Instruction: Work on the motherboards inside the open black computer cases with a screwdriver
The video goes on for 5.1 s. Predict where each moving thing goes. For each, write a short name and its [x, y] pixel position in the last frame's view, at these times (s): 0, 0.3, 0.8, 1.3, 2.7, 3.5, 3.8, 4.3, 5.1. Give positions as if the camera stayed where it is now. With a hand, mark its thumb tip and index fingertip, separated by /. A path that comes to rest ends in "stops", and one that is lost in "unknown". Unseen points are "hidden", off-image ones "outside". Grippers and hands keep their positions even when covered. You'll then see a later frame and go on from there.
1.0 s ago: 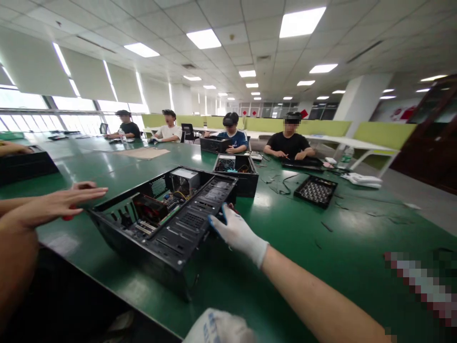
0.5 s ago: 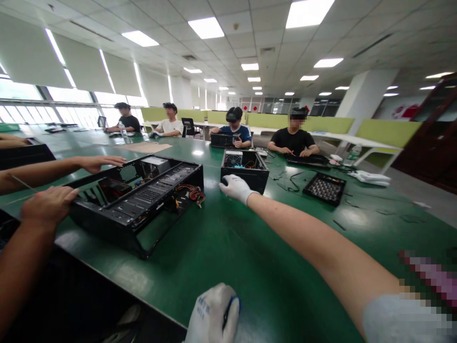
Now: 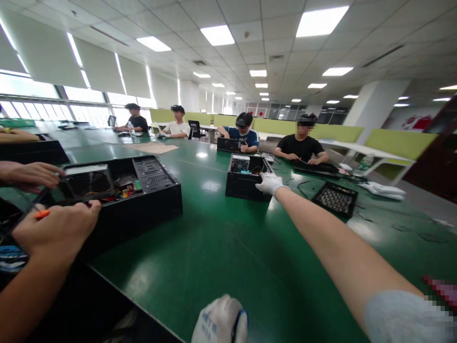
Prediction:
black computer case with red graphics card: [248, 176] [250, 185] [289, 246] [339, 318] [320, 318] stops
light blue CPU cooler fan: hidden [249, 179] [249, 179] [249, 179] [284, 259] [326, 265] [327, 254] [322, 246] [322, 246]
left hand: [247, 313]/[247, 297] [173, 207]/[184, 216] [255, 335]/[260, 335] [368, 332]/[359, 304] [331, 303]/[289, 255] [370, 310]/[325, 256] [352, 282]/[325, 247] [308, 278]/[299, 262] [293, 282]/[291, 266]
right hand: [255, 184]/[257, 178] [258, 190]/[262, 184] [322, 292]/[325, 288] outside [418, 292]/[394, 288] [410, 290]/[388, 285] [408, 289]/[384, 283] stops

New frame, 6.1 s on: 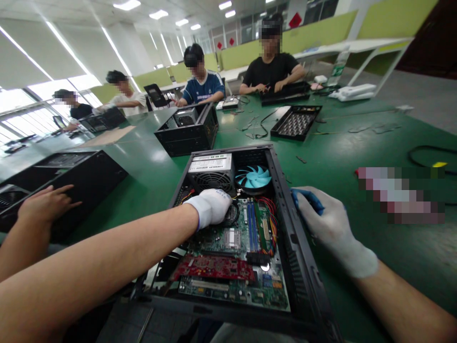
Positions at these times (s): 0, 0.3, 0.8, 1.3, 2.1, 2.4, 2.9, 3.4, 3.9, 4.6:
black computer case with red graphics card: [231, 236] [231, 236] [231, 236] [231, 236] [231, 236] [229, 226] [147, 199] [53, 205] stops
black computer case with green RAM stick: [187, 130] [187, 130] [187, 130] [187, 130] [187, 130] [187, 130] [187, 130] [181, 132] [188, 136] [207, 181]
right hand: [294, 194]/[288, 195] [294, 194]/[288, 195] [294, 194]/[289, 195] [294, 194]/[288, 194] [296, 196]/[286, 187] [285, 217]/[283, 192] [149, 180]/[171, 165] [158, 154]/[161, 146] [183, 138]/[185, 130] [208, 207]/[219, 203]

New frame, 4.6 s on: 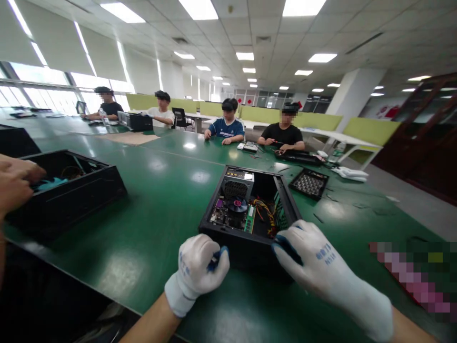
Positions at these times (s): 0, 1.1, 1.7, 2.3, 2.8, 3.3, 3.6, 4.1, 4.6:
black computer case with green RAM stick: [250, 217] hidden [294, 292] stops
black CPU cooler fan: [238, 206] [238, 206] [260, 250] [288, 235] [289, 228] [292, 233] stops
left hand: [222, 248]/[219, 258] [290, 341]/outside [293, 339]/outside [292, 340]/outside [289, 338]/outside [303, 329]/[297, 335] [282, 272]/[276, 255] [259, 264]/[262, 250] [254, 256]/[254, 246]

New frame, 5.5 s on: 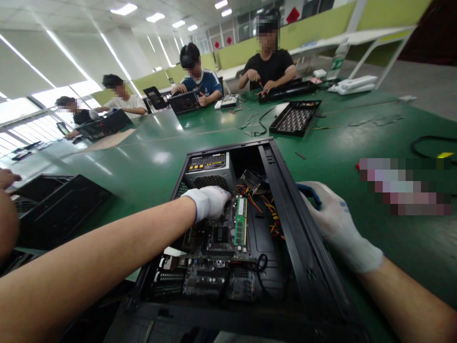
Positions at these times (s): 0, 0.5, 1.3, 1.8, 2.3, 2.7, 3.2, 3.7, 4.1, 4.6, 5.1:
black computer case with green RAM stick: [236, 234] [236, 234] [236, 234] [167, 226] [109, 208] [58, 205] stops
black computer case with mesh front: [186, 102] [186, 102] [186, 102] [186, 102] [186, 102] [200, 142] [197, 155] [195, 169] [218, 195] [218, 215] [207, 216]
left hand: [220, 214]/[226, 205] [218, 219]/[225, 208] [232, 209]/[228, 200] [160, 298]/[170, 310] [140, 297]/[155, 282] [158, 260]/[165, 264] [166, 251]/[168, 257] [164, 251]/[167, 256] [175, 259]/[167, 263] [157, 278]/[152, 280] [116, 242]/[129, 242]
right hand: [296, 191]/[293, 188] [294, 193]/[292, 189] [305, 203]/[288, 177] [210, 212]/[216, 182] [107, 196]/[126, 183] [177, 152]/[178, 144] [175, 164]/[185, 160] [175, 180]/[184, 173] [210, 232]/[220, 217] [220, 282]/[227, 262] [221, 287]/[222, 260]

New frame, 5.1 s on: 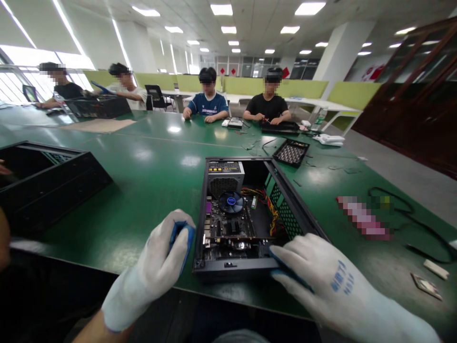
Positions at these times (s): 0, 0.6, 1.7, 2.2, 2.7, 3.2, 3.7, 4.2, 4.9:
black computer case with mesh front: [246, 219] [256, 219] stops
dark CPU cooler fan with blue label: [231, 202] [231, 205] [253, 188] stops
left hand: [185, 229]/[190, 231] [241, 218]/[237, 218] [243, 221]/[239, 222] [244, 222]/[241, 220] [228, 217]/[232, 206] [230, 215]/[229, 205] [231, 215]/[230, 206] [232, 215]/[231, 206] [229, 220]/[231, 206]
right hand: [279, 274]/[271, 255] [236, 217]/[239, 212] [256, 193]/[255, 191] [274, 188]/[273, 185] [285, 187]/[279, 188] stops

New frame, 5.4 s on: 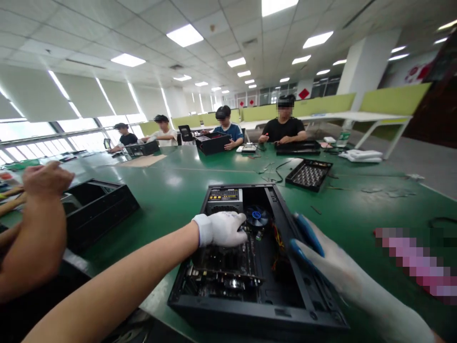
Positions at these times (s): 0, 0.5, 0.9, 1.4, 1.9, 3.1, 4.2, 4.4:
black computer case with mesh front: [248, 257] [203, 239] [123, 218] [108, 210] stops
left hand: [245, 236]/[242, 228] [194, 295]/[186, 308] [201, 282]/[205, 277] [220, 270]/[224, 264] [262, 246]/[258, 250] [259, 257]/[252, 259] [231, 246]/[221, 244] [234, 249]/[224, 245]
right hand: [291, 237]/[294, 212] [243, 230]/[249, 208] [162, 214]/[170, 204] [228, 250]/[234, 231] [277, 256]/[279, 239] [276, 263]/[276, 247] stops

